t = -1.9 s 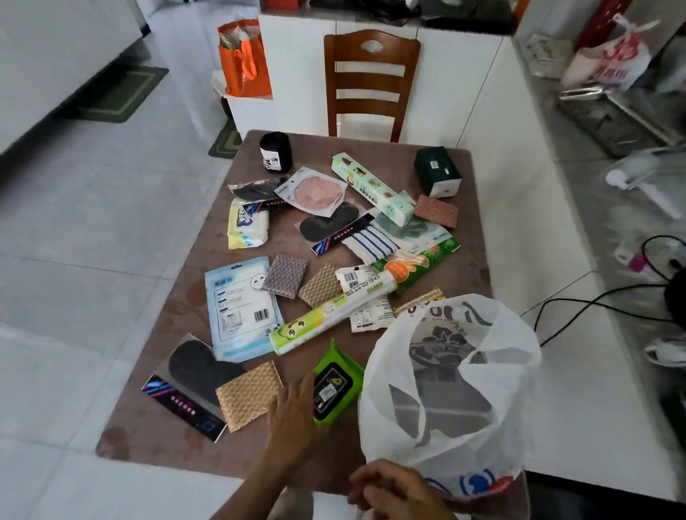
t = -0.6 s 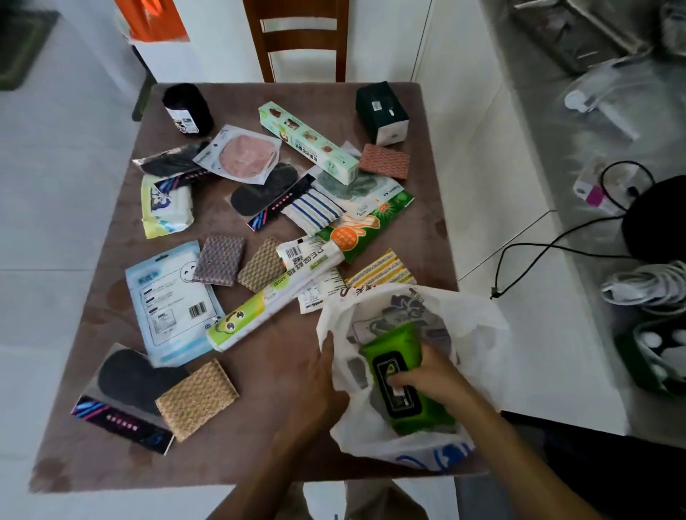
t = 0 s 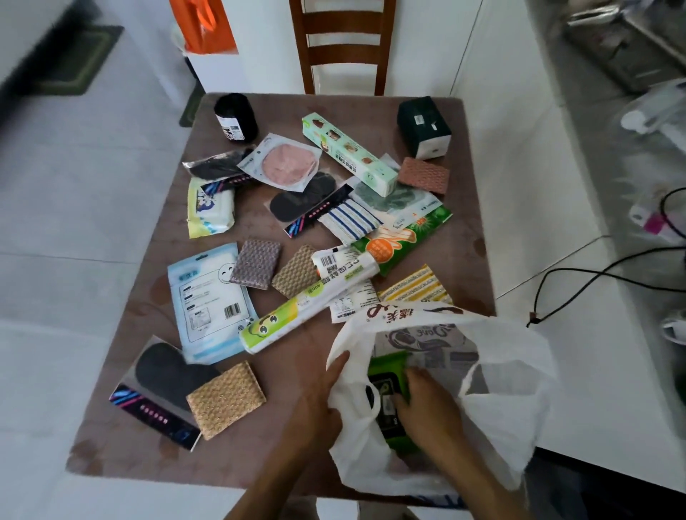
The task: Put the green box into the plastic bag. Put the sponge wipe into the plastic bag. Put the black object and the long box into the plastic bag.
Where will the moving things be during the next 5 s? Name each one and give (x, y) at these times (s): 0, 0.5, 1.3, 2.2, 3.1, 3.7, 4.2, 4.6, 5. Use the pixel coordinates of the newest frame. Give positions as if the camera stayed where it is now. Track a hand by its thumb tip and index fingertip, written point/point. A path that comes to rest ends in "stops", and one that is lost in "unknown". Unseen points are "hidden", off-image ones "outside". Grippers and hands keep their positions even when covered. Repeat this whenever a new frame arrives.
tan woven sponge: (226, 400) (243, 410) (443, 402) (408, 416) hidden hidden hidden hidden hidden
packaged black eye mask: (163, 388) (163, 388) (163, 388) (185, 350) (436, 384) (445, 402) stops
long white and green roll: (310, 302) (310, 302) (310, 302) (310, 302) (310, 302) (306, 295) (428, 362) (473, 379) (425, 372)
white plastic bag: (439, 397) (428, 380) (447, 389) (438, 387) (438, 387) (438, 387) (478, 409) (472, 408) (441, 387)
left hand: (330, 412)/(344, 357) (239, 388)/(227, 385) (387, 403)/(383, 369) (200, 375)/(197, 382) (319, 339)/(315, 322) (304, 369)/(287, 344) (378, 416)/(387, 369) (437, 393)/(436, 343) (380, 394)/(389, 343)
right hand: (390, 387)/(394, 373) (328, 398)/(322, 394) (435, 366)/(455, 335) (284, 422)/(279, 405) (435, 377)/(445, 347) (532, 450)/(526, 388) (610, 353)/(587, 373) (569, 355)/(558, 353) (457, 393)/(457, 352)

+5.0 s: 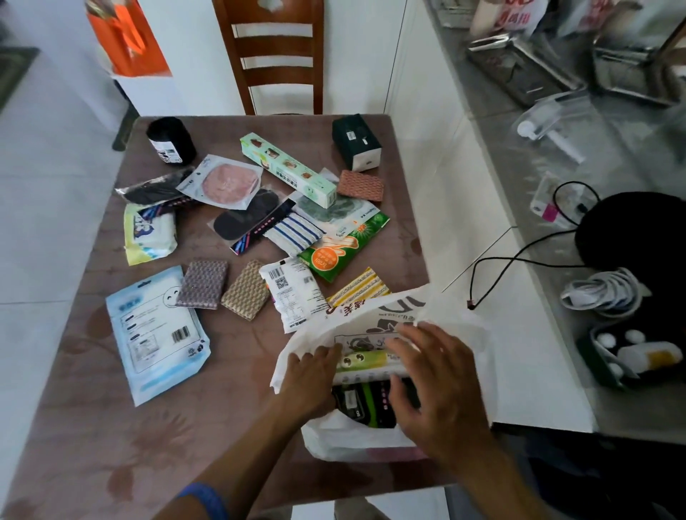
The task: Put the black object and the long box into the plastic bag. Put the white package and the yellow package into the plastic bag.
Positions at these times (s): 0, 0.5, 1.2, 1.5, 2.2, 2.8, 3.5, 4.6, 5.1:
long white and green roll: (373, 366) (372, 343) (297, 320) stops
white barcode package: (293, 293) (293, 293) (293, 293) (286, 291) (369, 282) (399, 395) (399, 395) hidden hidden
yellow striped sponge: (359, 291) (359, 291) (359, 291) (359, 291) (361, 290) (364, 289) (381, 341) (302, 355) (302, 355)
light blue package: (156, 333) (156, 333) (156, 333) (156, 333) (156, 333) (156, 333) (156, 333) (150, 328) (148, 322)
white plastic bag: (384, 375) (385, 378) (368, 369) (363, 366) (371, 374) (381, 373) (390, 380) (327, 349) (337, 363)
left hand: (333, 393)/(338, 343) (309, 375)/(320, 333) (267, 360)/(272, 357) (274, 350)/(281, 352) (286, 345)/(291, 325) (298, 349)/(301, 336) (300, 336)/(309, 327) (186, 347)/(174, 350) (168, 344)/(157, 342)
right hand: (392, 376)/(387, 340) (390, 371)/(377, 338) (310, 291)/(309, 283) (288, 303)/(310, 281) (377, 310)/(375, 280) (371, 282)/(376, 269) (388, 323)/(386, 307) (246, 319)/(247, 294) (265, 344)/(267, 326)

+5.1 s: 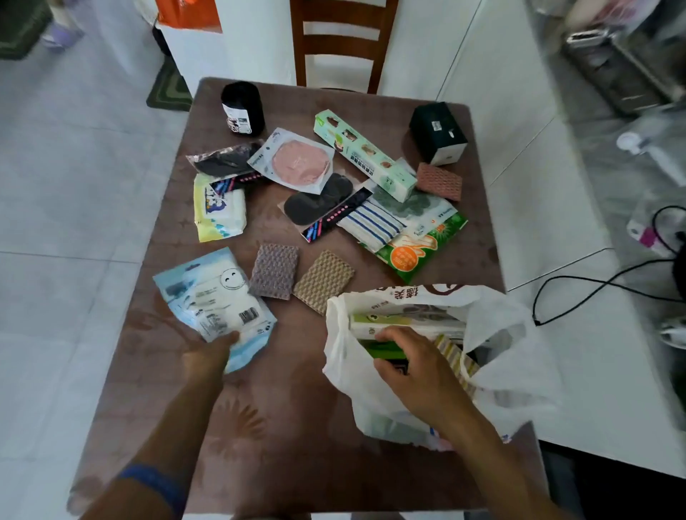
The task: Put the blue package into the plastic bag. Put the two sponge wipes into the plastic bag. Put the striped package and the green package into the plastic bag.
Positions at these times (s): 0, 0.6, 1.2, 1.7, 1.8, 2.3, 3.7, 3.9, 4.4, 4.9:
light blue package: (215, 306) (456, 270) (444, 367) (430, 369) stops
silver-purple woven sponge: (274, 270) (274, 270) (274, 270) (275, 266) (276, 270) (280, 275) (430, 342) stops
gold woven sponge: (324, 281) (324, 281) (324, 281) (324, 280) (319, 280) (340, 269) (437, 385) stops
blue striped sponge: (371, 224) (371, 224) (371, 224) (371, 224) (371, 224) (371, 224) (371, 224) (371, 224) (372, 218) (414, 203)
green disposable gloves package: (420, 244) (420, 244) (420, 244) (420, 244) (420, 244) (420, 244) (420, 244) (420, 244) (420, 244) (457, 250)
white plastic bag: (439, 365) (439, 365) (439, 380) (427, 366) (427, 366) (427, 366) (444, 374) (445, 381) stops
left hand: (241, 332)/(227, 328) (420, 332)/(394, 282) (364, 313)/(350, 318) (279, 279)/(268, 281) (275, 277)/(255, 267) (281, 275)/(270, 259) (410, 351)/(404, 308) (409, 301)/(402, 286) (391, 233)/(366, 241) (428, 235)/(423, 229)
right hand: (376, 356)/(374, 335) (460, 286)/(458, 264) (458, 341)/(439, 307) (346, 275)/(346, 255) (331, 271)/(335, 251) (359, 260)/(364, 247) (498, 421)/(493, 411) (463, 322)/(457, 312) (452, 285)/(450, 275) (468, 271)/(465, 272)

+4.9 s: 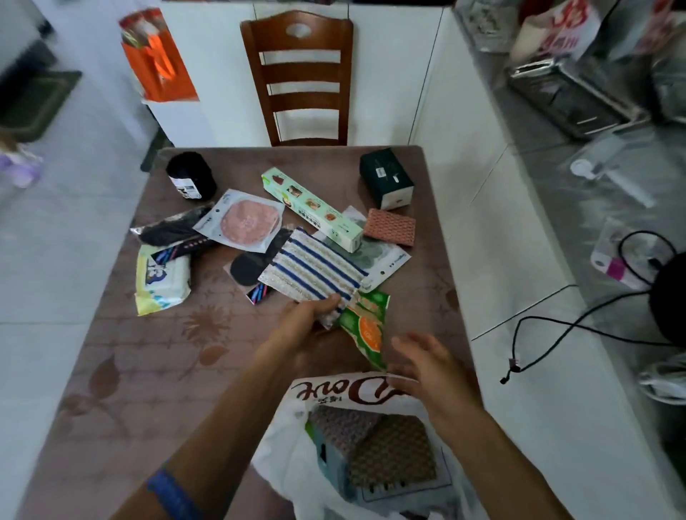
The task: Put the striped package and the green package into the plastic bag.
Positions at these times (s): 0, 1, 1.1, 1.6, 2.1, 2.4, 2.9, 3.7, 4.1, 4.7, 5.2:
blue striped sponge: (313, 272) (383, 366) stops
green disposable gloves package: (364, 319) (416, 351) (353, 427) outside outside outside outside outside (380, 440) (388, 422) (355, 364)
white plastic bag: (370, 450) (370, 450) (370, 450) (369, 466) (383, 448) (389, 452) (369, 393) (378, 388) (360, 386) (381, 394) (380, 402)
left hand: (341, 301)/(339, 293) (303, 446)/(285, 379) (268, 445)/(247, 390) (238, 395)/(250, 358) (238, 432)/(266, 368) (253, 417)/(291, 358) (217, 422)/(266, 341) (242, 393)/(273, 342) (262, 375)/(278, 344) (285, 371)/(292, 345) (376, 390)/(354, 322)
right hand: (390, 337)/(394, 334) (433, 350)/(433, 323) (405, 377)/(391, 353) (357, 435)/(347, 408) (438, 411)/(445, 369) (447, 414)/(447, 401) (470, 359)/(475, 369) (516, 395)/(492, 394) (408, 422)/(398, 406) (482, 387)/(470, 383) (508, 439)/(503, 431)

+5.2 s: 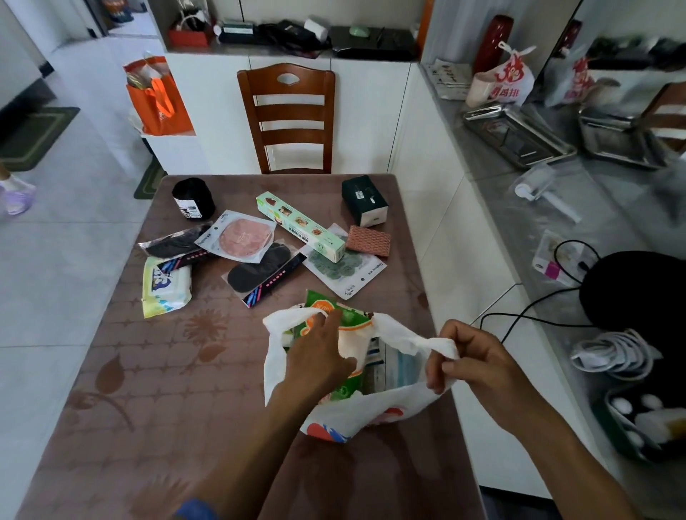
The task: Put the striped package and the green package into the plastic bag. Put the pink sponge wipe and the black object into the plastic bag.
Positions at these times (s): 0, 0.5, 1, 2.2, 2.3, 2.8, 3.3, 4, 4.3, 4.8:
green disposable gloves package: (338, 338) (365, 383) (340, 373) stops
pink woven sponge: (369, 241) (369, 241) (369, 241) (369, 241) (369, 241) (361, 236) (362, 231) (289, 387) stops
packaged black eye mask: (264, 272) (264, 272) (264, 272) (264, 272) (270, 263) (274, 267) (257, 276) (281, 243) (371, 251) (370, 237)
white plastic bag: (359, 375) (356, 372) (348, 354) (354, 377) stops
left hand: (355, 358)/(336, 306) (345, 431)/(348, 403) (240, 312)/(256, 293) (278, 264)/(274, 262) (261, 288)/(258, 279) (257, 306)/(251, 279) (256, 296)/(249, 300) (256, 284)/(243, 281) (282, 350)/(259, 276) (289, 349)/(282, 317)
right hand: (445, 366)/(441, 360) (464, 311)/(470, 315) (448, 317)/(427, 296) (354, 251)/(354, 243) (359, 254)/(360, 245) (357, 248)/(367, 238) (370, 239)/(369, 231) (300, 277)/(306, 262) (365, 272)/(365, 258) (383, 259)/(379, 254)

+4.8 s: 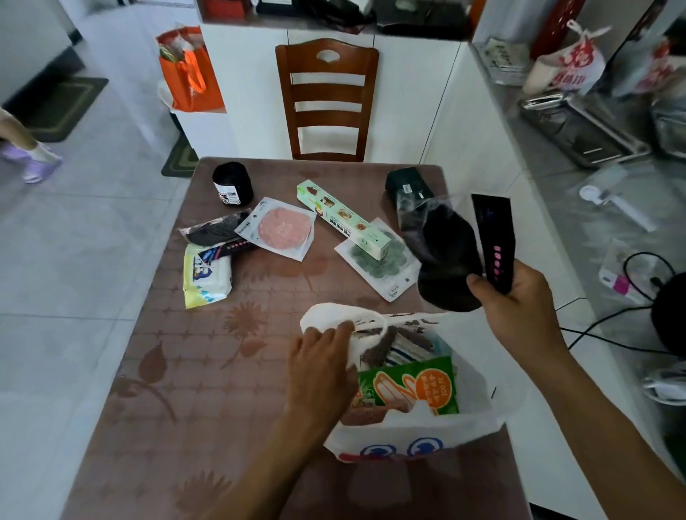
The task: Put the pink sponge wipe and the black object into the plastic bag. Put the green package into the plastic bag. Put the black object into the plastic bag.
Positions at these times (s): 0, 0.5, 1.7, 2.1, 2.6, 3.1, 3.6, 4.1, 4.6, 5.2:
packaged black eye mask: (456, 251) (379, 386) hidden (396, 382) (396, 382) (396, 382) (396, 382) (396, 382) hidden hidden
white packet with green flower-shaped pad: (382, 259) (382, 259) (381, 251) (381, 251) (392, 238) (446, 228) (430, 249) (430, 276) (383, 376) (353, 349)
white plastic bag: (407, 386) (407, 376) (386, 381) (386, 381) (386, 381) (386, 381) (386, 381) (391, 385) (410, 373) (353, 330)
left hand: (352, 364)/(345, 329) (308, 334)/(315, 326) (302, 339)/(305, 281) (300, 338)/(307, 280) (301, 337)/(307, 282) (357, 219)/(356, 200) (380, 254)/(388, 249) (315, 322)/(290, 270) (308, 307)/(317, 272) (222, 298)/(215, 282)
right hand: (470, 276)/(470, 272) (398, 381)/(392, 375) (410, 270)/(422, 255) (400, 270)/(418, 251) (417, 242)/(411, 234) (482, 229)/(480, 216) (498, 222)/(526, 197) (449, 284)/(444, 266) (370, 331)/(359, 314) (268, 267)/(256, 257)

